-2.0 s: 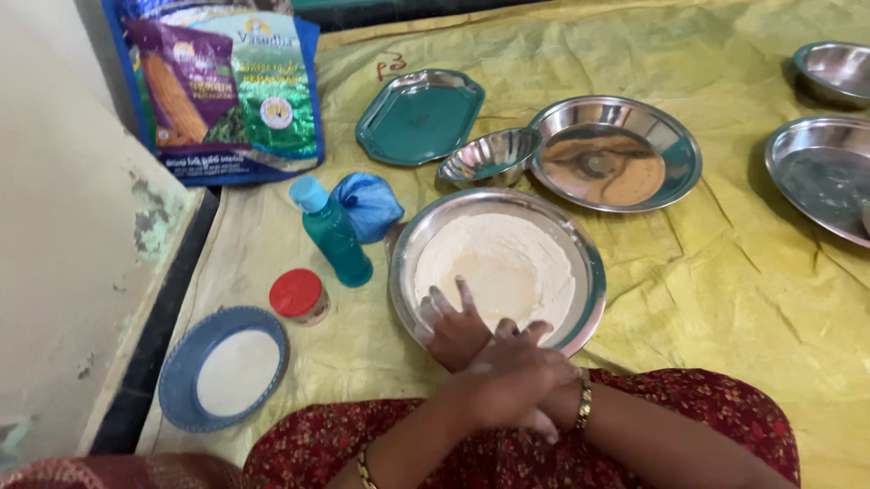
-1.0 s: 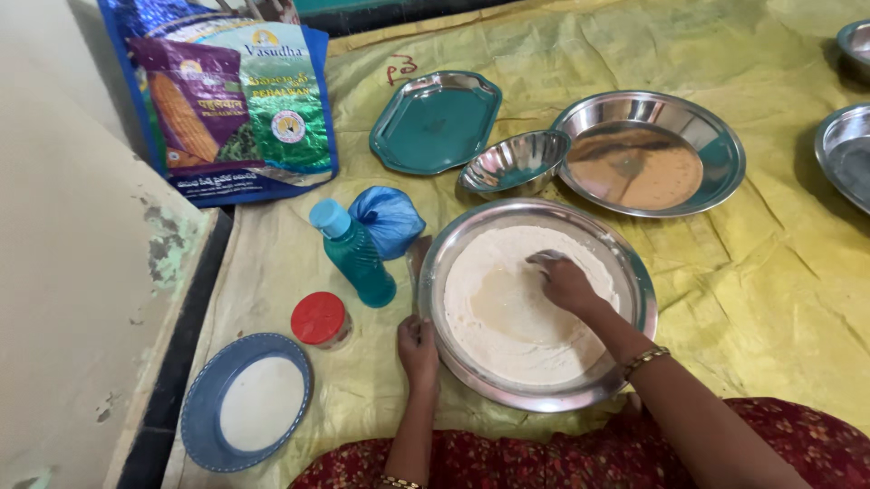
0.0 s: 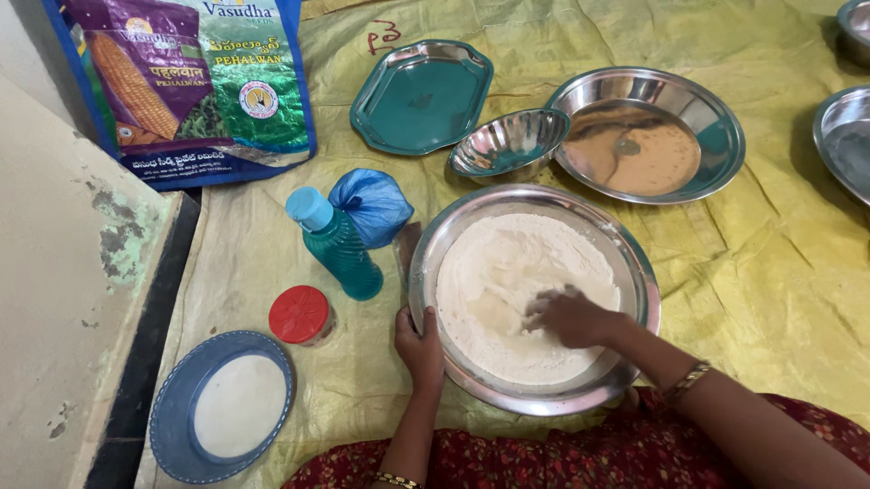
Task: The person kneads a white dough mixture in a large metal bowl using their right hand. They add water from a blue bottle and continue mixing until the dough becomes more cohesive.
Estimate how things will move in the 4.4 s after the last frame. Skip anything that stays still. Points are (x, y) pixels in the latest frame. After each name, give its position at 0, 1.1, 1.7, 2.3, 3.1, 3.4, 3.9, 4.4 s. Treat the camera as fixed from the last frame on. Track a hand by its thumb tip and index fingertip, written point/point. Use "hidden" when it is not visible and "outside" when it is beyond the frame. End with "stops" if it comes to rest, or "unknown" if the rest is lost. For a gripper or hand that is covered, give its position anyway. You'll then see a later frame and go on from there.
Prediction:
left hand: (430, 309)/(420, 304) (431, 315)/(421, 307) (431, 317)/(419, 307) (431, 316)/(418, 306) (433, 314)/(418, 304) (433, 315)/(420, 304) (524, 367)/(523, 363) (690, 445)/(693, 440)
right hand: (553, 324)/(528, 330) (506, 331)/(495, 323) (541, 325)/(538, 324) (503, 261)/(498, 245) (558, 331)/(541, 329) (533, 311)/(519, 299) (540, 318)/(531, 311) (536, 322)/(534, 308)

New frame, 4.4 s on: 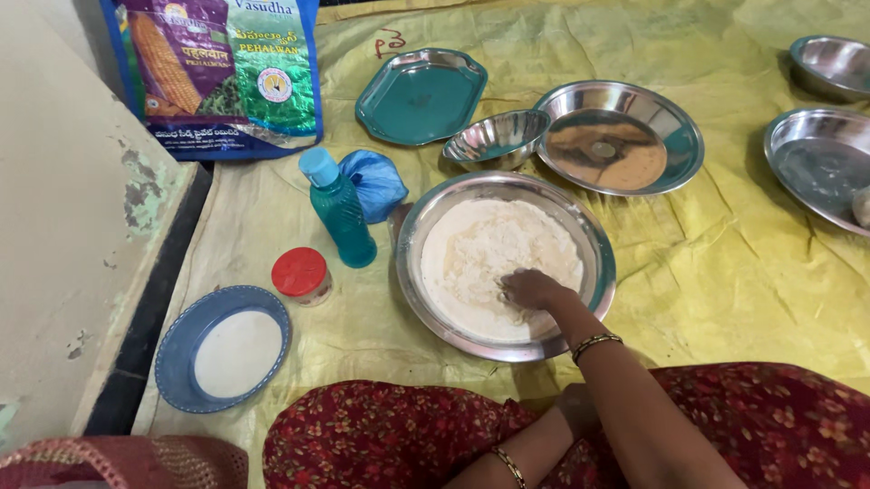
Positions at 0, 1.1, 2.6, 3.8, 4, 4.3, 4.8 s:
left hand: (631, 405)/(635, 401) (623, 392)/(627, 386) (567, 368)/(561, 359) (590, 375)/(591, 376) (607, 380)/(613, 372) (606, 366)/(611, 363) (596, 339)/(598, 334)

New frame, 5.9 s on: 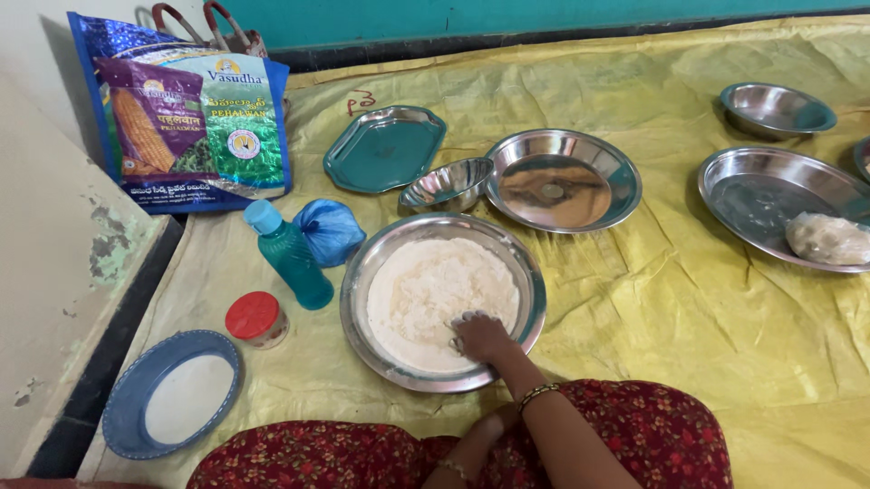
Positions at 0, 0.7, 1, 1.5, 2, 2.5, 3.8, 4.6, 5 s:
white flour dough: (442, 300) (440, 303) (439, 304) (444, 307) (432, 311) (438, 321) (434, 316) (448, 330) (441, 328)
left hand: (538, 422)/(535, 429) (496, 418)/(488, 421) (480, 437)/(474, 436) (352, 301)/(351, 295) (349, 315)/(333, 304) (351, 319)/(336, 309) (350, 319)/(340, 311) (350, 320)/(343, 312) (343, 314)/(343, 312)
right hand: (456, 341)/(456, 328) (453, 346)/(455, 331) (457, 341)/(454, 332) (462, 315)/(450, 306) (400, 319)/(399, 312) (468, 304)/(459, 301) (394, 342)/(391, 314) (472, 275)/(472, 259) (375, 302)/(382, 281)

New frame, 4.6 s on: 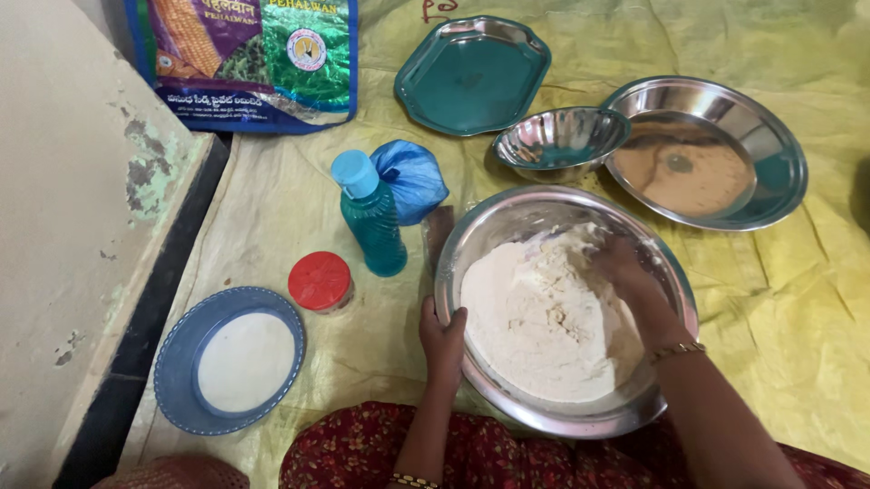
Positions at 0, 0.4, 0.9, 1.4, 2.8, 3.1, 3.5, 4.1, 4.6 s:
right hand: (591, 257)/(590, 236) (477, 280)/(480, 250) (580, 332)/(557, 307) (537, 272)/(540, 249) (542, 283)/(533, 244) (488, 317)/(489, 290) (573, 404)/(543, 371) (565, 309)/(554, 258) (577, 303)/(571, 263)

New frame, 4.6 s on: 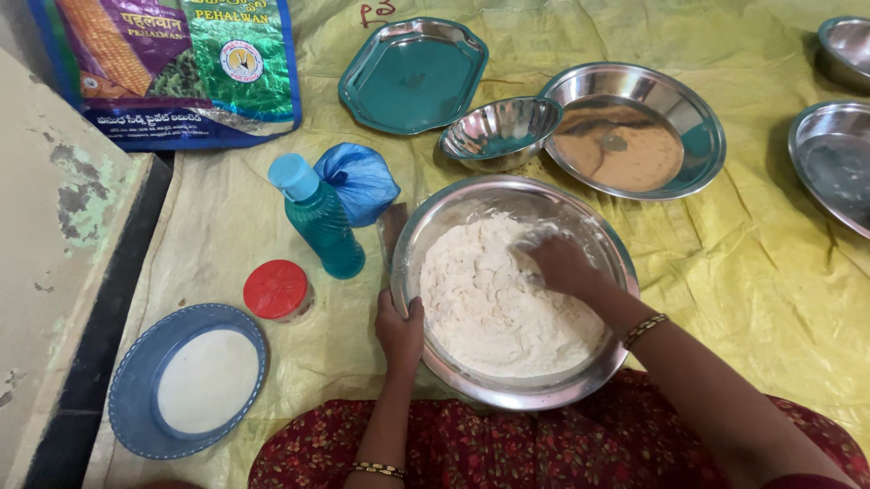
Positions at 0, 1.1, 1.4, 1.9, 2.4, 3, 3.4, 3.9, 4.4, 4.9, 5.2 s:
right hand: (530, 282)/(520, 244) (515, 234)/(527, 218) (455, 243)/(455, 224) (500, 367)/(481, 362) (575, 339)/(558, 302) (461, 288)/(461, 257) (521, 356)/(491, 324) (506, 271)/(506, 220) (485, 355)/(461, 323) (539, 306)/(525, 252) (507, 287)/(497, 259)

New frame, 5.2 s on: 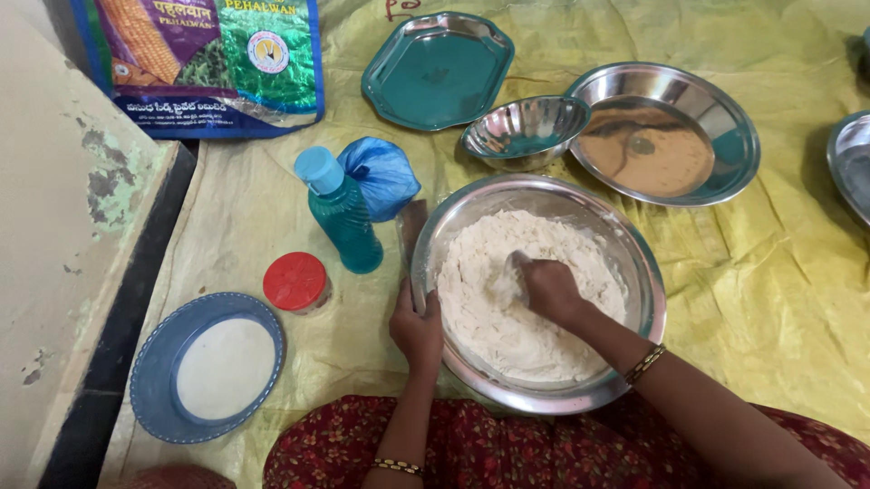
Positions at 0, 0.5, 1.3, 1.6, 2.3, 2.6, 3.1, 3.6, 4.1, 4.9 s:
right hand: (526, 290)/(518, 262) (473, 279)/(462, 248) (562, 365)/(563, 299) (522, 341)/(542, 280) (453, 255)/(460, 244) (472, 353)/(459, 331) (573, 302)/(552, 291) (484, 339)/(480, 297) (540, 311)/(533, 269) (547, 270)/(551, 252)

